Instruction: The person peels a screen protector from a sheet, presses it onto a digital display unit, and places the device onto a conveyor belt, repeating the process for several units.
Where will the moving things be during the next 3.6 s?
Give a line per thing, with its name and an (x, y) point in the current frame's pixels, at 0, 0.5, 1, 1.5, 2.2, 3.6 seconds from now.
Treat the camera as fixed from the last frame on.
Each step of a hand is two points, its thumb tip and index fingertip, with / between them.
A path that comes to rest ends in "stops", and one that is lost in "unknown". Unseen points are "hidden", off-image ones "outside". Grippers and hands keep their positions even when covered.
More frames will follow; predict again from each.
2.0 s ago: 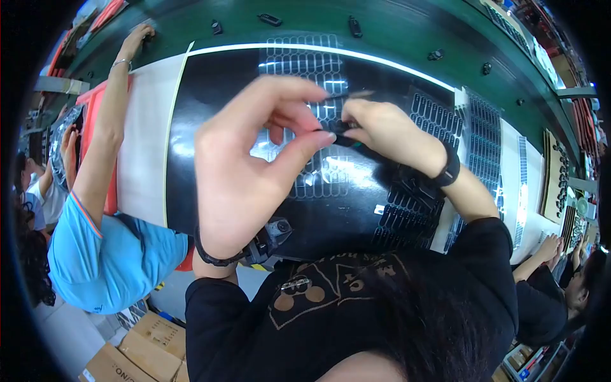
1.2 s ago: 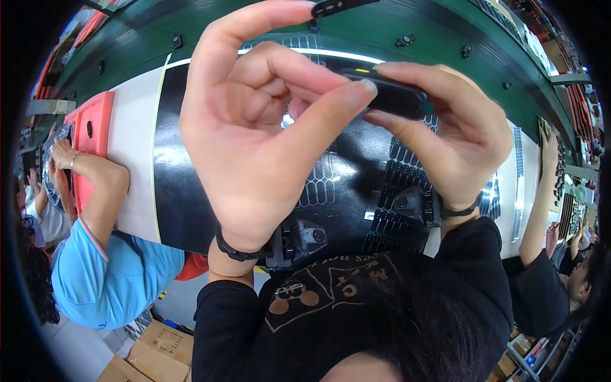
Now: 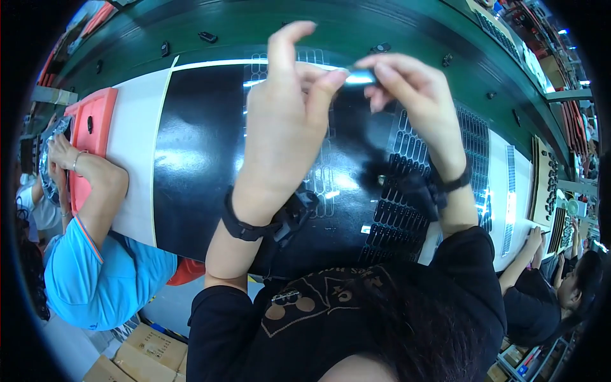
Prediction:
black digital display unit: (357, 76) (354, 49) stops
black digital display unit: (380, 48) (368, 30) (362, 77) (373, 89) (378, 87) (394, 23)
black oval screen protector: hidden hidden (379, 106) (376, 92) (384, 88) hidden
left hand: (345, 89)/(320, 42) (340, 91)/(334, 75) (346, 94)/(337, 103) (337, 79)/(323, 91) (343, 73)/(345, 75) (346, 163)/(357, 134)
right hand: (380, 71)/(364, 60) (369, 42)/(364, 31) (379, 90)/(367, 57) (378, 113)/(381, 68) (393, 102)/(390, 67) (396, 33)/(395, 26)

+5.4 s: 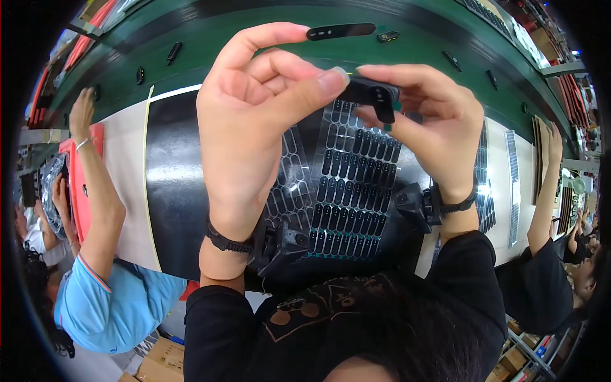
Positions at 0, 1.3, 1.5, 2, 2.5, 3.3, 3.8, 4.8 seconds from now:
black digital display unit: (368, 92) (364, 147) (361, 147) (368, 78) (355, 101) (350, 116) (305, 86) (307, 94)
black oval screen protector: (341, 32) hidden hidden (283, 7) (310, 26) (311, 58) (286, 58) (191, 61)
left hand: (328, 74)/(304, 25) (304, 70)/outside (317, 85)/outside (316, 95)/outside (350, 126)/outside (317, 134)/outside (291, 88)/outside (180, 59)/(139, 30)
right hand: (379, 110)/(369, 71) (384, 150)/(361, 130) (376, 154)/(354, 134) (381, 101)/(379, 58) (368, 126)/(372, 77) (365, 134)/(356, 94) (323, 101)/(306, 74) (317, 83)/(289, 82)

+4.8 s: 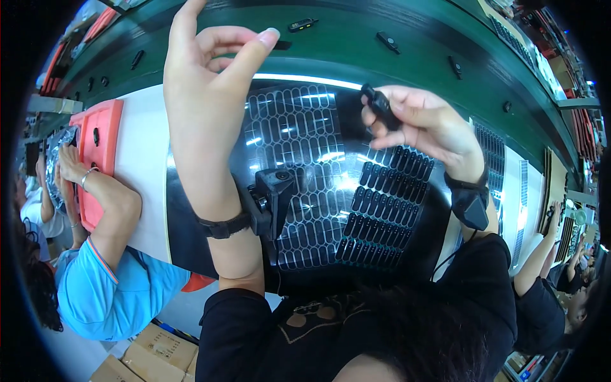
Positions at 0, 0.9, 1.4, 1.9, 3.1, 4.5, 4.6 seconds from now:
black digital display unit: (381, 107) (393, 88) (426, 97) (420, 92) hidden (272, 19) (272, 19)
black digital display unit: (303, 25) (303, 25) (303, 25) (339, 32) (342, 127) stops
black digital display unit: (387, 41) (387, 41) (387, 41) (387, 41) (301, 20) (392, 91) (389, 93)
black oval screen protector: (277, 45) (253, 44) hidden hidden hidden (396, 95) (392, 96)
left hand: (269, 40)/outside (253, 13)/outside (264, 26)/outside (315, 38)/outside (255, 74)/(243, 3) (355, 89)/outside (359, 89)/outside
right hand: (394, 100)/(362, 92) (402, 88)/(382, 77) (428, 93)/(406, 89) (424, 95)/(403, 93) (295, 22)/(317, 11) (393, 116)/(402, 71) (392, 117)/(399, 73)

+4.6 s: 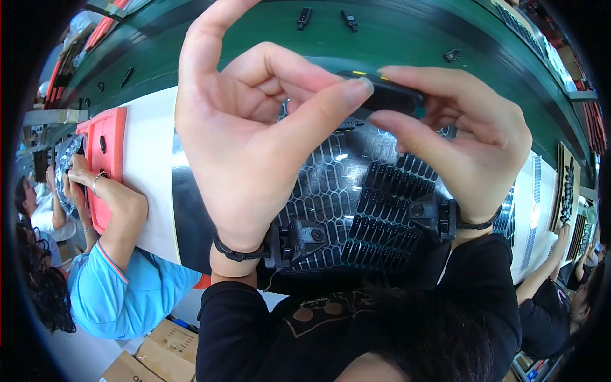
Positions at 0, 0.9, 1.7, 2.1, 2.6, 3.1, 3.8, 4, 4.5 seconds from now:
black digital display unit: (382, 95) (371, 32) (315, 17) stops
black digital display unit: (349, 20) (349, 20) (380, 114) (376, 110) (378, 113) (364, 87) (347, 10) (383, 22) (383, 22)
black digital display unit: (452, 55) (452, 55) (452, 55) (452, 55) (452, 55) (452, 55) (407, 45) (403, 45) (424, 105)
black oval screen protector: hidden (276, 53) (364, 124) (379, 109) (384, 113) (370, 89) hidden hidden hidden
left hand: (349, 92)/outside (278, 54)/(258, 46) (299, 101)/(297, 118) (305, 85)/(295, 109) (319, 78)/(300, 107) (354, 76)/(337, 79) (382, 135)/(376, 122) (396, 149)/(397, 141) (422, 152)/(426, 148)
right hand: (390, 120)/(395, 70) (327, 9)/(347, 1) (375, 130)/(377, 72) (367, 127)/(372, 67) (370, 127)/(377, 67) (380, 84)/(364, 61) (352, 24)/(357, 17) (396, 44)/(401, 36) (416, 100)/(421, 107)

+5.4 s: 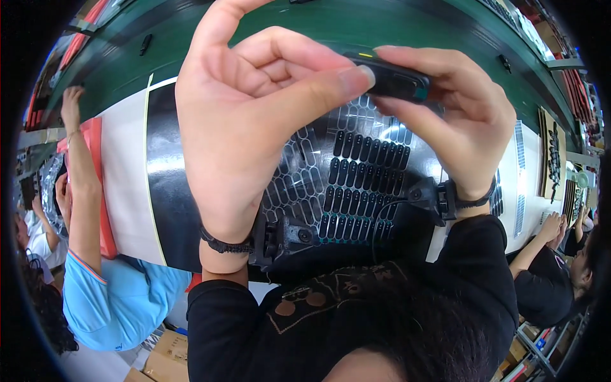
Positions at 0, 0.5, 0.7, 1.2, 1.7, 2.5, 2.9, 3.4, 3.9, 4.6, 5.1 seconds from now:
black digital display unit: hidden hidden hidden hidden (294, 97) (357, 46) (361, 69) (363, 73) (364, 66) (225, 41) (225, 41)
black digital display unit: (387, 78) (375, 70) (375, 74) (359, 56) (126, 52) stops
black digital display unit: (505, 63) (505, 63) (505, 63) (505, 63) (505, 63) (505, 63) (505, 63) (505, 63) (505, 63) (426, 15) outside
black oval screen protector: hidden hidden hidden (325, 5) (290, 23) (359, 67) (365, 73) (370, 77) (372, 69) hidden hidden
left hand: (339, 87)/(310, 15) (337, 95)/(310, 30) (341, 107)/(317, 40) (334, 54)/(306, 8) (273, 29)/(258, 21) (315, 68)/(302, 54) (314, 68)/(302, 58) (320, 64)/(311, 56) (350, 68)/(354, 66) (291, 44)/(274, 36) (298, 72)/(298, 40)
right hand: (389, 101)/(388, 50) (375, 95)/(371, 47) (375, 97)/(370, 49) (369, 68)/(356, 36) (299, 101)/(293, 80) (358, 71)/(355, 30) (359, 94)/(354, 46) (373, 97)/(368, 48) (386, 77)/(375, 39) (416, 23)/(430, 7) (373, 2)/outside

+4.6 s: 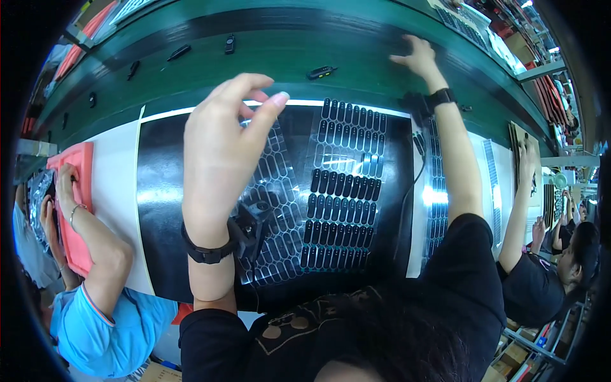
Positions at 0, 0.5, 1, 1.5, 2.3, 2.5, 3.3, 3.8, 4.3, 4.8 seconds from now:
black digital display unit: (388, 52) (354, 40) (341, 116) (341, 136) (315, 113) (317, 118) (301, 110) (278, 81) stops
black digital display unit: (466, 108) (466, 108) (466, 108) (466, 108) (466, 108) (466, 108) (466, 108) (466, 108) (466, 108) (393, 85)
black oval screen protector: hidden (281, 124) (323, 147) (341, 141) (329, 120) hidden hidden hidden hidden hidden
left hand: (278, 99)/(262, 88) (285, 127)/(286, 98) (287, 154)/(262, 93) (299, 145)/(275, 89) (321, 118)/(324, 106) (320, 118)/(322, 108) (294, 101)/(297, 101) (333, 139)/(322, 133) (381, 161)/(381, 155) (355, 144)/(351, 132)
right hand: (387, 57)/(401, 39) (349, 46)/(354, 39) (324, 140)/(330, 98) (332, 155)/(332, 113) (342, 123)/(332, 97) (342, 122)/(328, 101) (314, 99)/(300, 93) (362, 94)/(365, 66) (373, 129)/(377, 108) (383, 85)/(383, 71)

